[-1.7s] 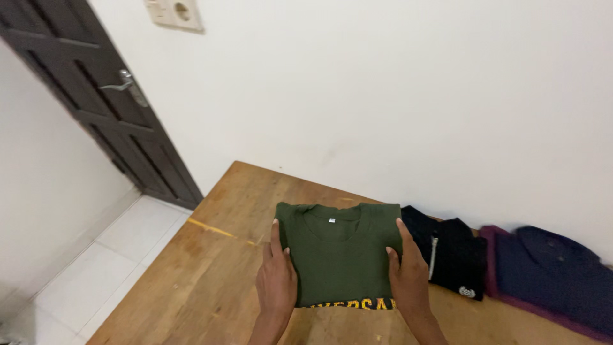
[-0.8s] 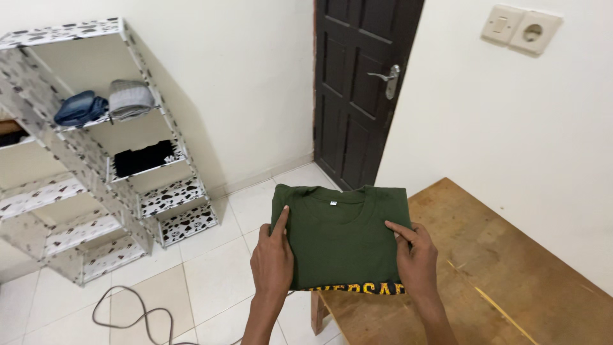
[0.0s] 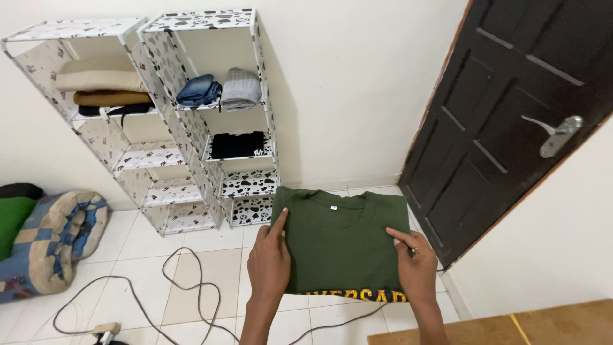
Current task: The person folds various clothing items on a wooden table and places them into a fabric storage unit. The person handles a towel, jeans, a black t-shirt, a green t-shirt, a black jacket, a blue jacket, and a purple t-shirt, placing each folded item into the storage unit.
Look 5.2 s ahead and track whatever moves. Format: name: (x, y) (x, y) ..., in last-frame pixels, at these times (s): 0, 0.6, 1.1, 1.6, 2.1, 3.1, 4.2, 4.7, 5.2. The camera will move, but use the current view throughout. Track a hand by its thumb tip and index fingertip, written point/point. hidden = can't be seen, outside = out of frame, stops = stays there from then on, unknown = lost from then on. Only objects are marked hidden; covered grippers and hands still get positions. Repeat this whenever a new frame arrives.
green t-shirt with yellow lettering: (341, 243) (240, 153) (193, 100) (213, 105) (229, 123) (217, 115) (217, 115) (217, 115) hidden
left hand: (281, 236)/(283, 211) (225, 186)/(225, 169) (197, 138)/(197, 122) (208, 144)/(208, 133) (217, 151)/(220, 138) (242, 148)/(236, 140) (237, 96)/(245, 98) (270, 76)/(282, 76) (358, 129)/(380, 126)
right hand: (397, 240)/(390, 227) (319, 179)/(314, 172) (276, 132)/(272, 128) (271, 135)/(268, 132) (265, 144)/(264, 138) (246, 147)/(253, 139) (281, 93)/(290, 96) (304, 92)/(326, 95) (368, 173)/(406, 180)

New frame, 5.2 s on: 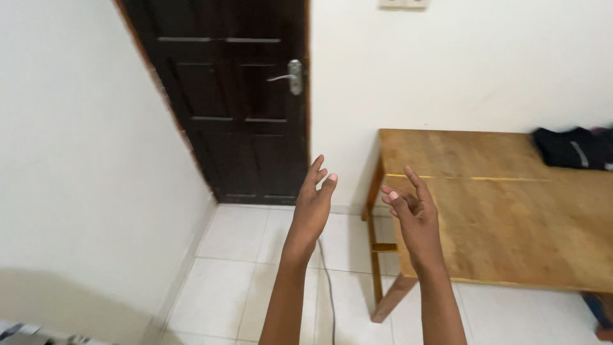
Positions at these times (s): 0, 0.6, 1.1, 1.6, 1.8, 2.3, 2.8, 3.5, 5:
black patterned zip jacket: (573, 149) (573, 149) (573, 149) (573, 149) (573, 149) (573, 149) (597, 167) (588, 176) (590, 187)
left hand: (334, 175)/(320, 157) outside/(602, 181) outside outside outside outside (583, 158)/(553, 154) (565, 166)/(555, 170) (579, 174)/(559, 174)
right hand: (393, 194)/(408, 169) outside outside outside outside outside outside outside outside/(610, 176)

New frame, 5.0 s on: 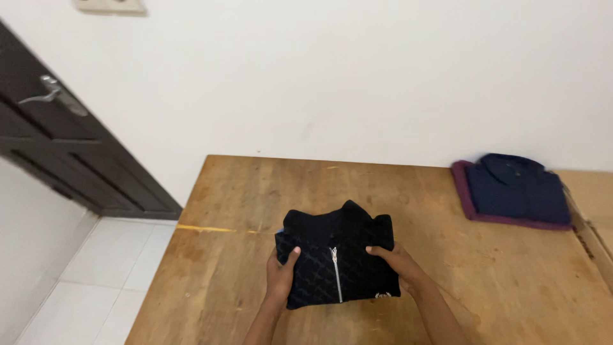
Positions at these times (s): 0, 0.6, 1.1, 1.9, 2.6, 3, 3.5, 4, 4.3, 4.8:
black patterned zip jacket: (336, 257) (118, 306) outside outside outside outside outside outside outside outside
left hand: (298, 247)/(295, 241) (57, 313)/(69, 309) outside outside outside outside outside outside outside outside
right hand: (368, 247)/(370, 242) (179, 260)/(191, 242) (27, 302)/(48, 275) outside outside outside outside outside outside outside

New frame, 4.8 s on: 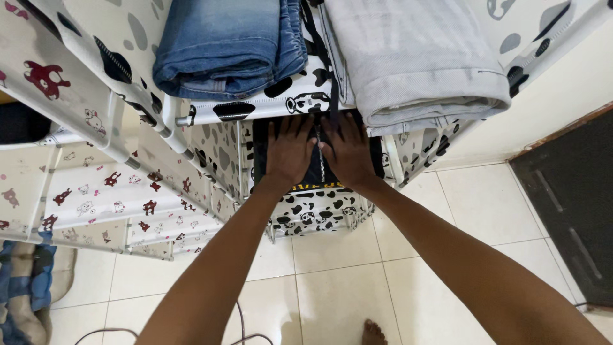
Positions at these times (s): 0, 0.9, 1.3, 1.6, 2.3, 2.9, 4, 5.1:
left hand: (312, 139)/(306, 116) (297, 204)/(273, 180) (332, 217)/(310, 184) (396, 183)/(322, 108) unknown
right hand: (324, 145)/(332, 117) (358, 198)/(372, 177) (388, 198)/(399, 165) (591, 147)/outside unknown

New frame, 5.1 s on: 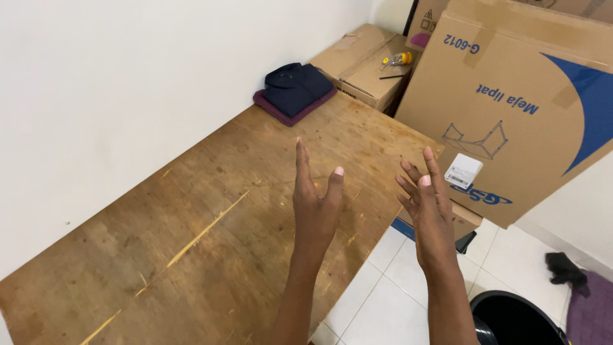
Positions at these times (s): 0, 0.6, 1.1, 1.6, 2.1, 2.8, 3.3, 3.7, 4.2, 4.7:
navy blue zip jacket: (297, 88) (297, 88) (297, 88) (293, 96) (288, 108) (305, 118) (285, 106) (248, 119) (176, 182) outside
left hand: (340, 171)/(299, 138) (324, 99)/(297, 81) (308, 91)/(288, 84) (277, 106)/(267, 112) (278, 124)/(268, 137) (282, 124)/(281, 131) (257, 114)/(247, 118) (214, 139)/(196, 145) (112, 235)/(81, 251) outside
right hand: (426, 174)/(427, 151) (390, 99)/(398, 79) (353, 73)/(353, 56) (311, 81)/(308, 71) (303, 99)/(310, 84) (321, 96)/(319, 105) (305, 82)/(297, 80) (270, 85)/(258, 85) (204, 127)/(191, 130) (77, 284)/(68, 274)

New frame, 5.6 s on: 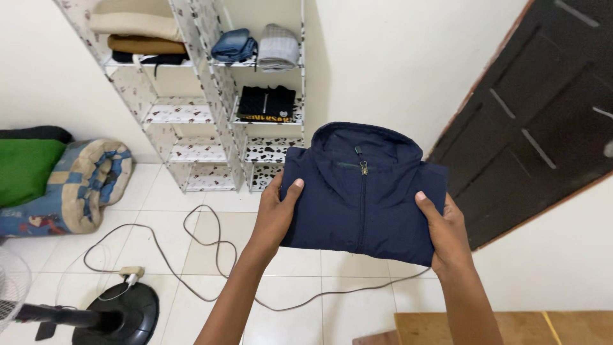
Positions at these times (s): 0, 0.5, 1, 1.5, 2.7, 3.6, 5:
navy blue zip jacket: (362, 197) (238, 142) (194, 103) (181, 108) (193, 118) (187, 112) (187, 112)
left hand: (301, 180)/(298, 171) (185, 136)/(187, 129) (150, 103)/(150, 97) (149, 111)/(150, 110) (174, 115)/(169, 111) (184, 121)/(176, 114) (206, 26)/(221, 34)
right hand: (418, 194)/(420, 185) (289, 139)/(296, 135) (238, 99)/(244, 99) (210, 104)/(215, 103) (211, 116)/(216, 114) (203, 117)/(217, 107) (245, 46)/(261, 46)

